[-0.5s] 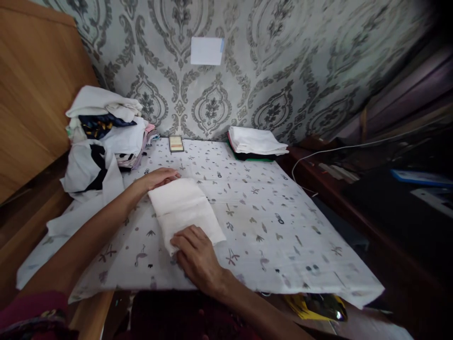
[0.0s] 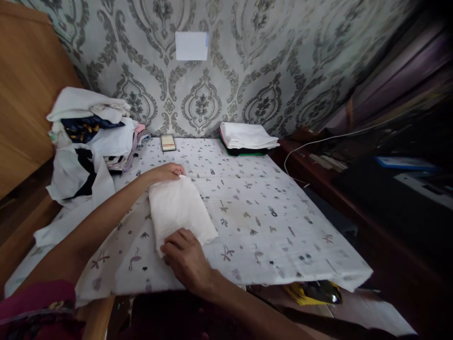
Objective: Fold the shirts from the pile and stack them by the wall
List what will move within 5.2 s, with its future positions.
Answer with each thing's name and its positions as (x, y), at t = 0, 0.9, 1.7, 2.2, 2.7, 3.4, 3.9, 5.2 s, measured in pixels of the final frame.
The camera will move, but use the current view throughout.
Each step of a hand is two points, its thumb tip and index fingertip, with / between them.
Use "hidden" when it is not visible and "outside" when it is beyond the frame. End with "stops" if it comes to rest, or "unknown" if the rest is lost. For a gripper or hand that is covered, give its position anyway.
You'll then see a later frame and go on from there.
cream shirt: (180, 210) (182, 208) (187, 214) (187, 216) (186, 211) (191, 213) (193, 213) (219, 210)
left hand: (182, 181)/(184, 177) (168, 176)/(162, 183) (193, 175)/(185, 180) (187, 176)/(189, 175) (210, 257)/(219, 234) (204, 231)/(204, 229) (212, 235)/(207, 232) (188, 198)/(181, 196)
right hand: (167, 252)/(161, 255) (167, 249)/(165, 252) (177, 232)/(173, 215) (189, 214)/(180, 202) (178, 195)/(175, 189) (223, 255)/(212, 248) (228, 255)/(218, 249) (241, 205)/(238, 208)

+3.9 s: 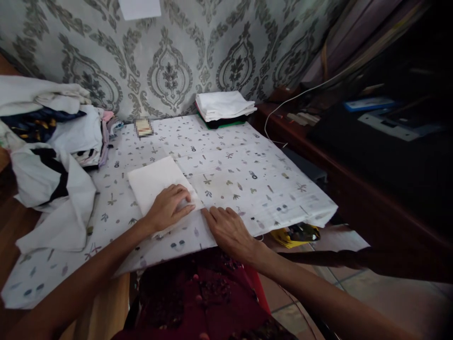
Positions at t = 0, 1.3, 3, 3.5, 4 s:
cream shirt: (161, 187) (194, 182) (231, 94) (230, 93) (222, 87)
white T-shirt with black sleeves: (55, 194) (55, 194) (55, 194) (55, 194) (81, 183)
left hand: (195, 206)/(191, 205) (170, 179)/(165, 179) (207, 104)/(203, 104) (149, 166)/(151, 160) (128, 181)/(129, 178)
right hand: (214, 221)/(205, 219) (219, 174)/(218, 178) (222, 96)/(221, 90) (217, 104)/(214, 103) (193, 149)/(189, 153)

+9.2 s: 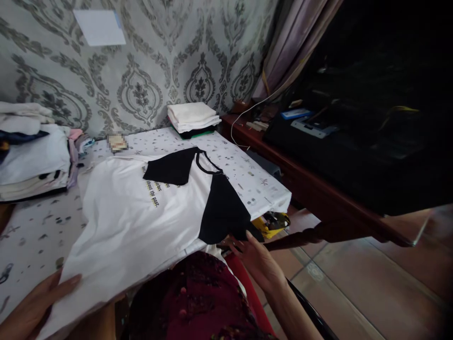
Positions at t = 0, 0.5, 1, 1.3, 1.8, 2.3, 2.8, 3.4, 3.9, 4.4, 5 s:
white T-shirt with black sleeves: (152, 212) (157, 211) (158, 209) (155, 207) (154, 208) (158, 205) (159, 207) (158, 207) (154, 209) (157, 215) (167, 204)
right hand: (246, 232)/(242, 232) (246, 242)/(248, 244) (209, 211)/(215, 218) (129, 242)/(126, 244) (102, 265)/(95, 261) (105, 264)/(98, 258) (105, 265)/(96, 260) (99, 240)/(89, 239) (72, 220)/(77, 208) (139, 202)/(135, 204) (192, 171)/(192, 172)

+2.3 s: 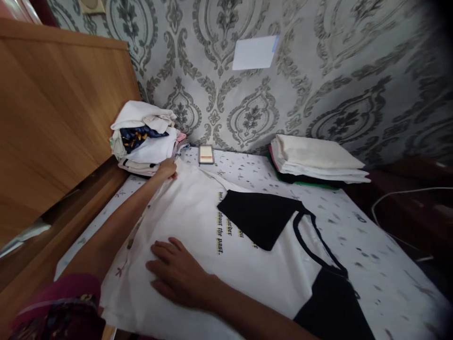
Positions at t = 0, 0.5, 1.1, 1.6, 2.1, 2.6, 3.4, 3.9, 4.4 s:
white T-shirt with black sleeves: (219, 250) (221, 255) (221, 257) (217, 257) (214, 262) (231, 257) (241, 245) (224, 235) (222, 238)
left hand: (179, 165)/(179, 165) (176, 172)/(178, 168) (147, 234)/(141, 237) (148, 255)/(150, 234) (134, 252)/(137, 236) (237, 211)/(241, 211) (247, 175)/(252, 177) (256, 159)/(260, 154) (222, 176)/(221, 169)
right hand: (152, 285)/(150, 271) (152, 288)/(148, 272) (159, 255)/(153, 246) (150, 216)/(157, 204) (208, 242)/(201, 239) (285, 237)/(283, 238) (283, 210)/(276, 214) (256, 185)/(252, 177) (256, 182)/(255, 173)

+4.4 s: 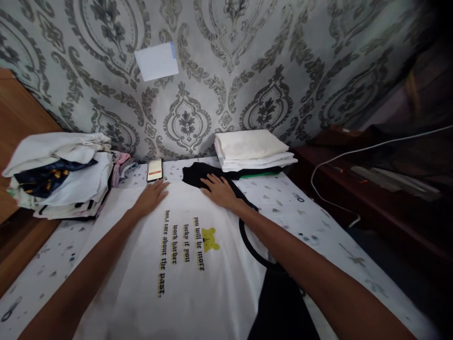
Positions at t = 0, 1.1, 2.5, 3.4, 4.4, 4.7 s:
white T-shirt with black sleeves: (177, 263) (174, 264) (167, 261) (167, 261) (154, 272) (153, 272)
left hand: (167, 192)/(168, 184) (150, 200)/(152, 191) (140, 207)/(145, 199) (139, 207)/(144, 199) (239, 294)/(241, 261) (250, 297)/(251, 263)
right hand: (202, 188)/(201, 179) (172, 192)/(170, 185) (242, 193)/(246, 189) (233, 179)/(236, 179) (292, 277)/(290, 278) (297, 280)/(294, 276)

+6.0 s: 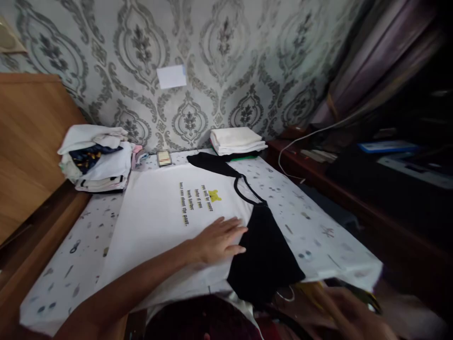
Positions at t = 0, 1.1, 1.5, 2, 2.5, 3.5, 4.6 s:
white T-shirt with black sleeves: (185, 222) (187, 223) (187, 224) (188, 219) (188, 221) (187, 226) (192, 235)
left hand: (245, 249)/(248, 229) (148, 186)/(145, 181) (148, 186)/(145, 182) (146, 175)/(147, 173) (143, 170)/(145, 171) (127, 201)/(135, 200) (142, 198)/(136, 191)
right hand: (312, 287)/(317, 295) (217, 176)/(217, 168) (226, 175)/(222, 175) (211, 159)/(206, 154) (210, 152)/(207, 152) (240, 194)/(229, 190) (238, 170)/(235, 169)

